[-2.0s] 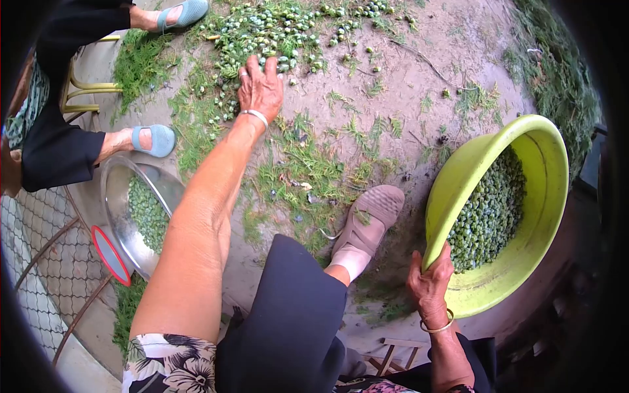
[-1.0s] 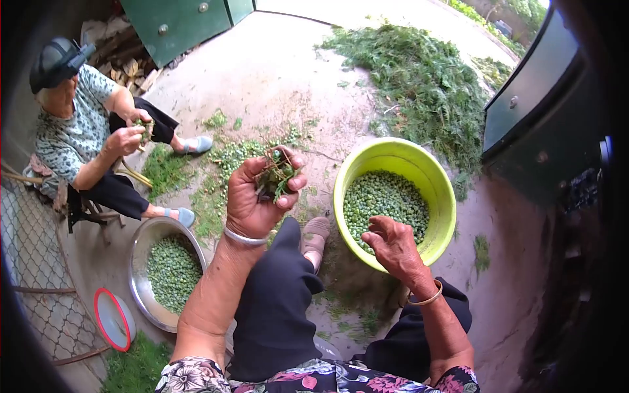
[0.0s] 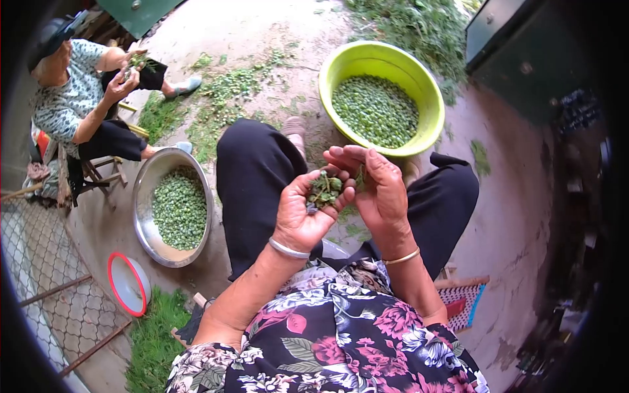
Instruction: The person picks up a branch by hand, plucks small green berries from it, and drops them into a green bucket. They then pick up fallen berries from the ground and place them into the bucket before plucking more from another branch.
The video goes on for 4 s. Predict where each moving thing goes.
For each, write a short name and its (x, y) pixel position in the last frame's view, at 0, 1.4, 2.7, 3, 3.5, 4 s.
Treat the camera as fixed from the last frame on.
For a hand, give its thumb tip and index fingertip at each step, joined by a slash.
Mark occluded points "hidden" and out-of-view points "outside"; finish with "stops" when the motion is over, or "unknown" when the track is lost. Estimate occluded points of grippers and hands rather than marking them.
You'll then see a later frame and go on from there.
handful of sprigs with green berries: (324, 190) (332, 205) (331, 205) stops
left hand: (315, 172)/(332, 167) (324, 188)/(338, 186) (316, 178)/(344, 186) (317, 179)/(341, 183) (315, 182)/(341, 189) (315, 182)/(340, 189)
right hand: (373, 149)/(346, 150) (362, 200)/(364, 193) (349, 204)/(351, 195) (354, 196)/(352, 196) (358, 198)/(360, 187) (358, 198)/(354, 193)

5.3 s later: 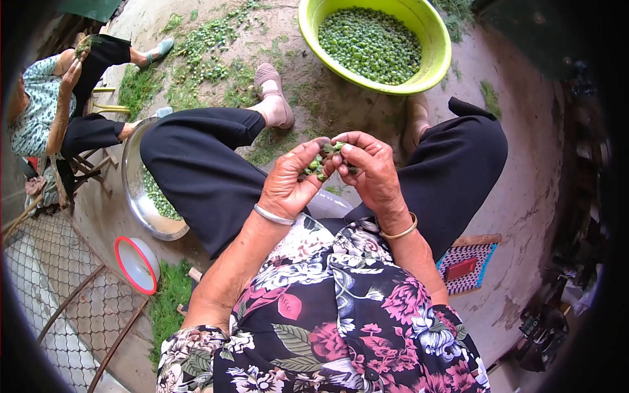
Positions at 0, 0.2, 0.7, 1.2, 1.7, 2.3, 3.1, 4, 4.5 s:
handful of sprigs with green berries: (317, 163) (318, 166) (320, 167) (304, 157) (303, 152) (311, 157) (320, 159) (298, 158) (287, 158)
left hand: (310, 145)/(323, 142) (314, 149)/(320, 146) (317, 153)/(325, 151) (283, 127)/(313, 135) (269, 122)/(315, 124) (286, 126)/(325, 126) (325, 156)/(324, 152) (332, 165)/(331, 167) (280, 132)/(299, 135)
right hand: (345, 147)/(335, 142) (341, 149)/(331, 144) (340, 155)/(329, 150) (349, 149)/(342, 142) (343, 156)/(337, 152) (348, 145)/(341, 146) (331, 162)/(336, 157) (342, 151)/(337, 155) (375, 125)/(364, 123)

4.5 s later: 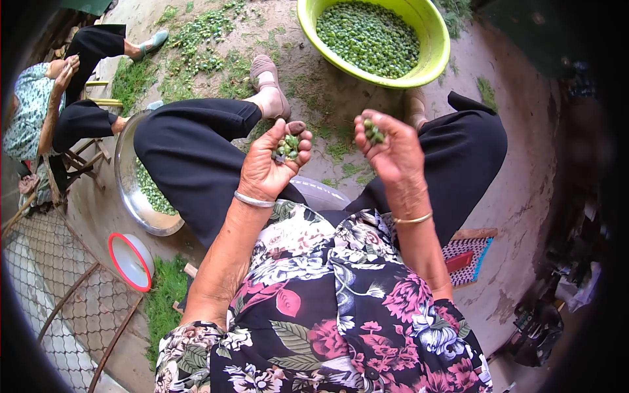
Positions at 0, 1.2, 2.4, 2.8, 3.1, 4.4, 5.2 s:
handful of sprigs with green berries: (287, 148) (301, 143) (303, 148) (306, 149) (305, 150) (303, 148) (312, 148)
left hand: (280, 121)/(299, 125) (256, 110)/(317, 114) (265, 111)/(322, 117) (270, 113)/(327, 118) (269, 115)/(323, 118) (272, 111)/(318, 118) (306, 123)/(327, 131)
right hand: (377, 116)/(365, 114) (343, 130)/(336, 125) (337, 136)/(338, 128) (328, 133)/(325, 124) (326, 133)/(325, 128) (311, 149)/(310, 138) (319, 133)/(314, 138)

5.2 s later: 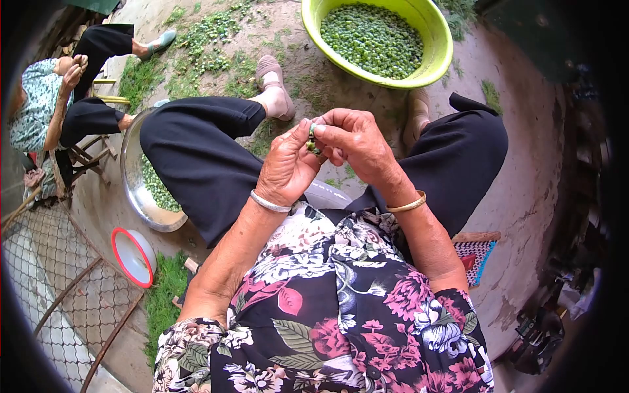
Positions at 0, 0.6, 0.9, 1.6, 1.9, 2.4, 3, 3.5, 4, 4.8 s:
handful of sprigs with green berries: (312, 143) (303, 144) (304, 144) (309, 147) (308, 147) (308, 147) (310, 139) (326, 124) hidden hidden
left hand: (305, 119)/(326, 127) (270, 112)/(314, 117) (264, 110)/(316, 115) (268, 112)/(316, 116) (269, 111)/(316, 115) (269, 110)/(316, 116) (277, 111)/(311, 114) (324, 124)/(325, 122) (342, 87)/(340, 96) (355, 145)/(356, 147)
right hand: (317, 129)/(313, 134) (399, 46)/(378, 48) (403, 56)/(390, 51) (316, 154)/(310, 140) (318, 153)/(316, 144) (335, 131)/(329, 122) (319, 139)/(320, 134) (335, 125)/(336, 123) (379, 70)/(385, 74) (455, 34)/(446, 37)

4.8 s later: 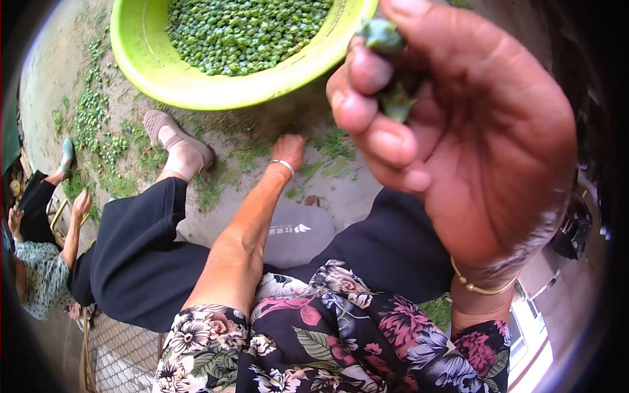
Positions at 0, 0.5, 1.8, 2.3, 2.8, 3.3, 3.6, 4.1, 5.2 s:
tangled leafy sprigs with green berries: hidden hidden (114, 149) (114, 149) (114, 149) (114, 149) (113, 143) (117, 173) (264, 336)
left hand: (296, 143)/(298, 141) (290, 146)/(296, 142) (245, 298)/(229, 277) (82, 355)/(73, 346) (114, 197)/(114, 192) (123, 145)/(107, 149) (121, 137)/(112, 142) (113, 176)/(116, 171) (262, 322)/(271, 310)
right hand: (361, 7)/(325, 37) (385, 80)/(350, 112) (228, 218)/(223, 218) outside (107, 141)/(137, 129) (153, 113)/(168, 120) (170, 107)/(184, 115) (151, 122)/(165, 127) (280, 318)/(274, 316)

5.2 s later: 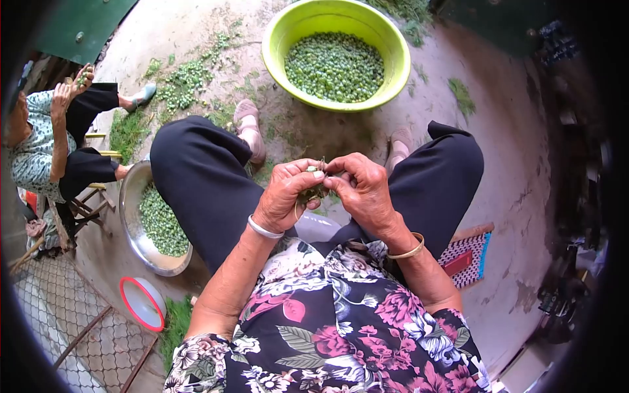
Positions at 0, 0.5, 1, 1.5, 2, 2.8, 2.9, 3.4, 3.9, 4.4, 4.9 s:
tangled leafy sprigs with green berries: (314, 183) (319, 185) (318, 187) (319, 191) (316, 190) (300, 165) (300, 170) (324, 193) (331, 197) (329, 196) (320, 191)
left hand: (319, 170)/(327, 169) (315, 167)/(329, 168) (317, 169)/(330, 172) (322, 182)/(326, 183) (321, 176)/(323, 177) (312, 162)/(313, 161) (311, 170)/(312, 165) (334, 172)/(338, 175) (326, 159)/(339, 185) (333, 165)/(342, 188) (319, 162)/(333, 177)
right hand: (330, 180)/(331, 166) (324, 198)/(331, 169) (341, 173)/(340, 174) (335, 175)/(336, 175) (335, 185)/(336, 183) (356, 177)/(348, 170) (356, 167)/(347, 159) (332, 187)/(337, 183) (338, 184)/(340, 164) (340, 180)/(339, 171) (346, 172)/(340, 171)

